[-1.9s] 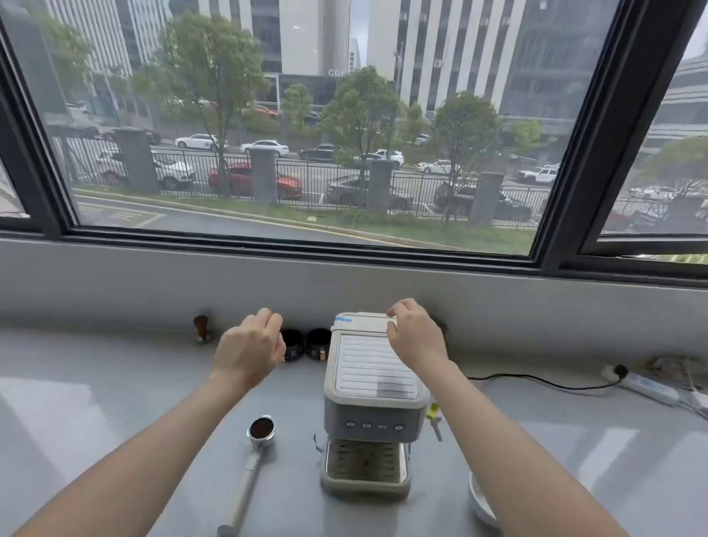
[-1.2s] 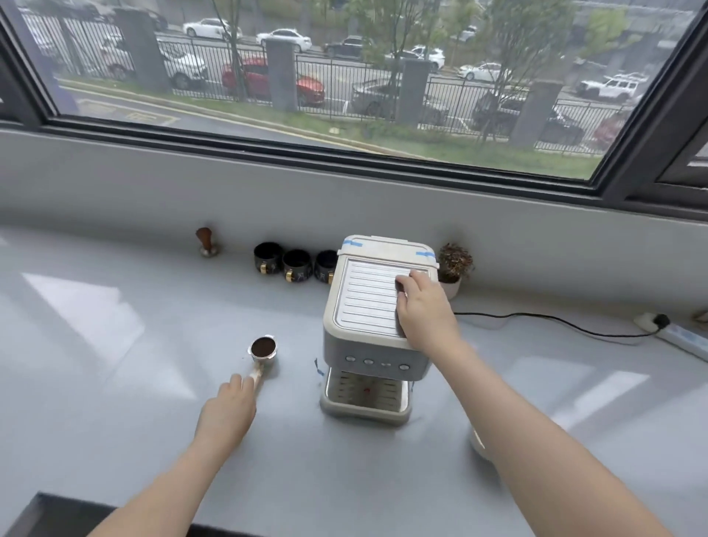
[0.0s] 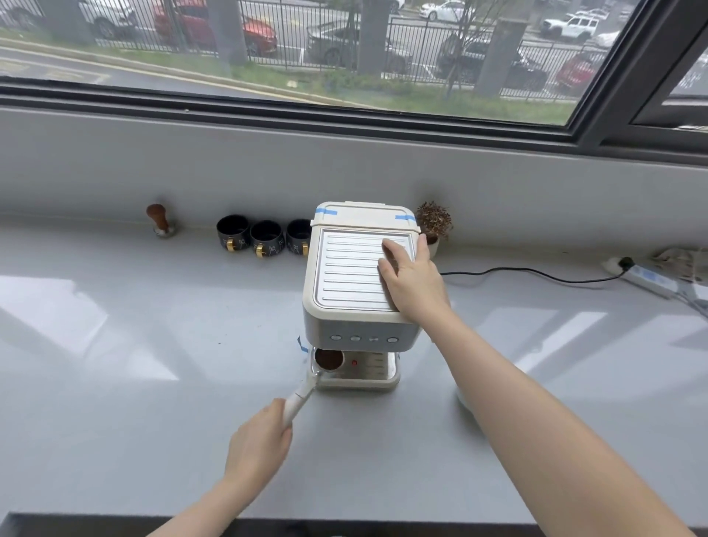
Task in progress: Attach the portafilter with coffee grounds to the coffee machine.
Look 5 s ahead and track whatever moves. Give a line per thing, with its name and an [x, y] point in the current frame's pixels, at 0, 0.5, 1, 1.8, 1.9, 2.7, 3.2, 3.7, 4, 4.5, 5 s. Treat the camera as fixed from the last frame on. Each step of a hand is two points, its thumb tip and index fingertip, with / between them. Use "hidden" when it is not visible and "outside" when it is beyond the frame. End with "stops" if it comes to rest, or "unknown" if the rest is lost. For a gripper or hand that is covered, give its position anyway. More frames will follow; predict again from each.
portafilter with cream handle: [304, 391] [317, 367] [315, 361] [305, 353] [306, 356] [299, 347] [338, 367] [339, 368] [357, 370] stops
left hand: [284, 422]/[281, 421] [307, 383]/[304, 389] [308, 374]/[310, 378] [297, 362]/[303, 365] [300, 365]/[307, 366] [298, 357]/[307, 352] [335, 391]/[334, 393] [350, 391]/[344, 390] [368, 390]/[361, 401] [363, 388]/[362, 401] [361, 389]/[361, 402]
right hand: [384, 257]/[386, 239] [385, 256]/[386, 238] [384, 257]/[386, 239] [384, 258]/[386, 240] [384, 257]/[386, 240] [386, 257]/[385, 240] [384, 257]/[385, 240] [389, 258]/[390, 238] [393, 259]/[400, 236] stops

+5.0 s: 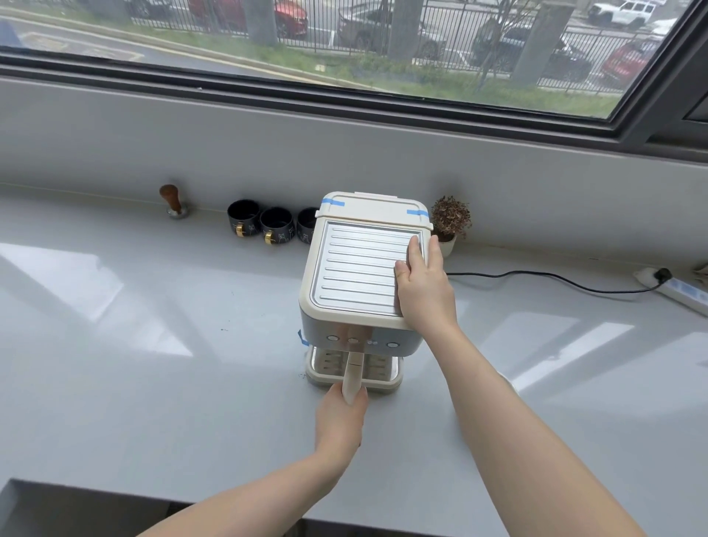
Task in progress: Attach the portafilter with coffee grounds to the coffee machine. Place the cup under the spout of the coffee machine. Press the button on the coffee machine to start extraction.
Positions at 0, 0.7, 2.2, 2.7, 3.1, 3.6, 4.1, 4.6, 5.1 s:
white cup: [498, 390] [498, 390] [350, 363] stops
left hand: [356, 392]/[356, 406] [321, 270]/[326, 253] [312, 280]/[325, 253] [313, 281]/[325, 254] [310, 279]/[324, 255] [313, 281]/[330, 258] stops
right hand: [403, 258]/[415, 235] [491, 334]/[485, 317] [374, 355]/[376, 367] [366, 340]/[373, 339] [452, 348]/[443, 342] [378, 318]/[396, 294] [368, 340]/[400, 307] stops

